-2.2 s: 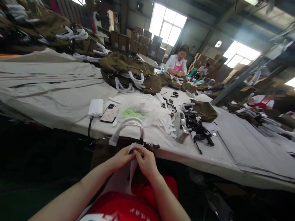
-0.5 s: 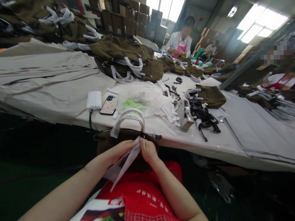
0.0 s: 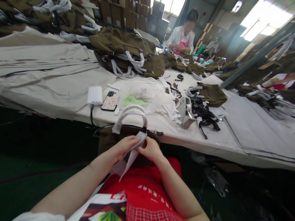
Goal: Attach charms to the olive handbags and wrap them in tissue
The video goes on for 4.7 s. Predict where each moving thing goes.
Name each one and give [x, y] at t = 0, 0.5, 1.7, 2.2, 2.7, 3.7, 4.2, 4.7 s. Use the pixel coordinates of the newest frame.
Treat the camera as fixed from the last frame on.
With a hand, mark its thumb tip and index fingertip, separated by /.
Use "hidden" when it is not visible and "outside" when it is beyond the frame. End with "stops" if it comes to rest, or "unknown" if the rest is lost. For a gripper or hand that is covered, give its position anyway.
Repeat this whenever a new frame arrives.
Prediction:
olive handbag: [127, 144] [125, 148] [133, 140] [133, 139] [133, 138] [125, 146] [123, 146] [127, 145]
white tissue strip: [130, 156] [132, 152] [137, 143] [138, 142] [139, 140] [133, 151] [123, 160] [128, 160]
right hand: [136, 147]/[139, 143] [144, 141]/[145, 143] [195, 114]/[191, 117] [195, 118]/[192, 118] [193, 124]/[191, 128] [143, 135]/[146, 141] [144, 134]/[145, 140] [138, 154]/[136, 147]

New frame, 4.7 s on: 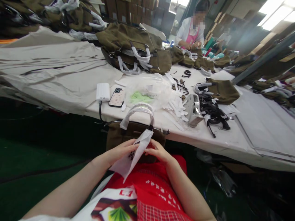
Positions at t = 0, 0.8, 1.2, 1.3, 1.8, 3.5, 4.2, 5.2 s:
white tissue strip: [135, 155] [137, 155] [141, 152] [142, 150] [143, 146] hidden [140, 149] [137, 151]
left hand: [140, 144]/[143, 145] [140, 144]/[144, 139] [139, 151]/[141, 137] [139, 153]/[142, 138] [142, 156]/[144, 141] unknown
right hand: [145, 149]/[142, 143] [142, 143]/[143, 155] [141, 141]/[142, 152] [141, 141]/[143, 152] [144, 138]/[143, 150] [201, 111]/[198, 115] [197, 123]/[196, 126] [143, 143]/[144, 148]

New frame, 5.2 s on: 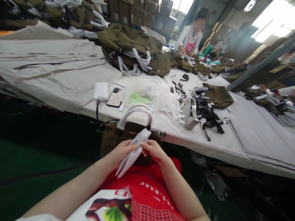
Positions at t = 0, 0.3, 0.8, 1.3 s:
white tissue strip: [134, 152] [131, 150] [132, 146] [132, 146]
left hand: [141, 147]/[141, 147] [131, 155]/[131, 147] [120, 161]/[131, 148] [121, 162]/[132, 149]
right hand: [140, 144]/[140, 150] [131, 155]/[130, 157] [127, 147]/[130, 155] [131, 145]/[129, 152]

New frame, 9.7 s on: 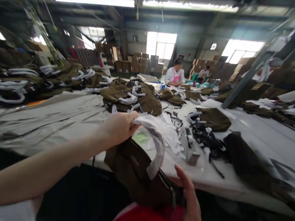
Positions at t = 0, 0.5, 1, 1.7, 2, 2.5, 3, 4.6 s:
olive handbag: [138, 172] [136, 204] outside [138, 217] [145, 210] [144, 197] [144, 189] [140, 189]
white tissue strip: [150, 126] [157, 161] [154, 191] outside outside outside outside outside
left hand: [137, 123]/[134, 121] [149, 170]/[145, 174] [126, 203]/[128, 204] [147, 197]/[144, 200] [144, 188]/[142, 188] [139, 173]/[138, 175] [138, 168]/[138, 170] [134, 169]/[136, 170]
right hand: [166, 206]/[182, 172] [169, 185]/[170, 190] unknown

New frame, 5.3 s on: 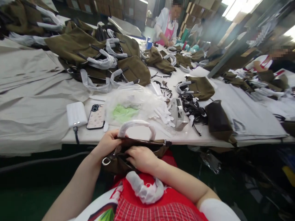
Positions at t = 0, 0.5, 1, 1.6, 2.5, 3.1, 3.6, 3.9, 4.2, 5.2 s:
olive handbag: [134, 155] [130, 154] [128, 155] [134, 151] [128, 155] [130, 153] [137, 162] [137, 162] [139, 162] [147, 158]
white tissue strip: [146, 192] [141, 181] [144, 181] [149, 158] [148, 154] [148, 153] [158, 192] [159, 192] [160, 190] [157, 186]
small green tag: hidden hidden hidden hidden [119, 110] [127, 118] hidden hidden hidden hidden
left hand: [126, 141]/[127, 138] [130, 139]/[129, 138] [129, 140]/[128, 138] [124, 141]/[130, 140] [124, 141]/[130, 139] [126, 140]/[130, 139] [134, 148]/[136, 146] [135, 148]/[137, 146] [139, 148]/[139, 146] [133, 155]/[143, 148]
right hand: [127, 159]/[125, 156] [128, 156]/[129, 152] [136, 145]/[135, 144] [123, 107]/[122, 108] [123, 112]/[120, 111] [126, 117]/[125, 121] [136, 154]/[135, 155] [134, 158]/[134, 159] [140, 155]/[138, 154] [129, 160]/[127, 161]

